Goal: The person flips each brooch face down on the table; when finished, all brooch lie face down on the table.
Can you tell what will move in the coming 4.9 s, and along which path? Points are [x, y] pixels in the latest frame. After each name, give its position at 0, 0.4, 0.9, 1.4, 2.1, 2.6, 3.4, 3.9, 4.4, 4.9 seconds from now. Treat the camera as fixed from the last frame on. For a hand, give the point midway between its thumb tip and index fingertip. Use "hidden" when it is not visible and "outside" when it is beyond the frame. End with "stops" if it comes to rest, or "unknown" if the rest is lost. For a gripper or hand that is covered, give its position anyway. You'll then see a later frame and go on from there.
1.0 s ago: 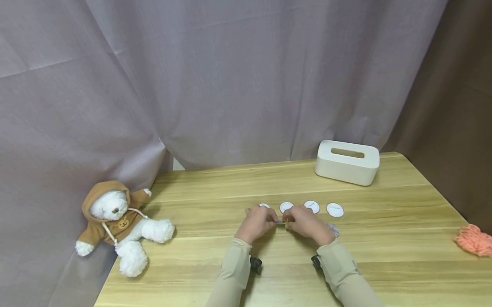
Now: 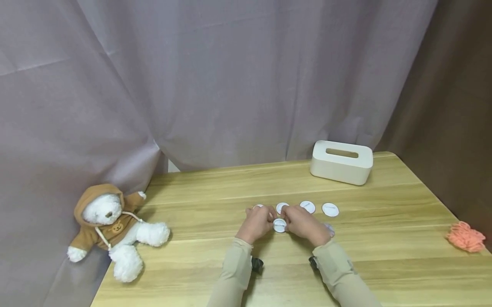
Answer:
left hand: [281, 226] [282, 226] [281, 228] [284, 226] [296, 218] [307, 225] [305, 228] [303, 222] stops
right hand: [294, 223] [293, 226] [293, 228] [292, 224] [301, 214] [314, 224] [315, 230] [312, 223] stops

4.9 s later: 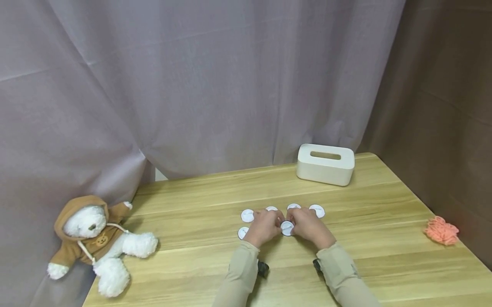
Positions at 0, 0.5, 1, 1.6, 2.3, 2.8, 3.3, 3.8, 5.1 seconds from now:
left hand: [290, 226] [289, 228] [290, 229] [299, 215] [316, 225] [320, 235] [317, 235] [315, 229] [312, 226]
right hand: [299, 228] [297, 228] [297, 228] [304, 211] [321, 224] [326, 232] [326, 232] [324, 227] [325, 224]

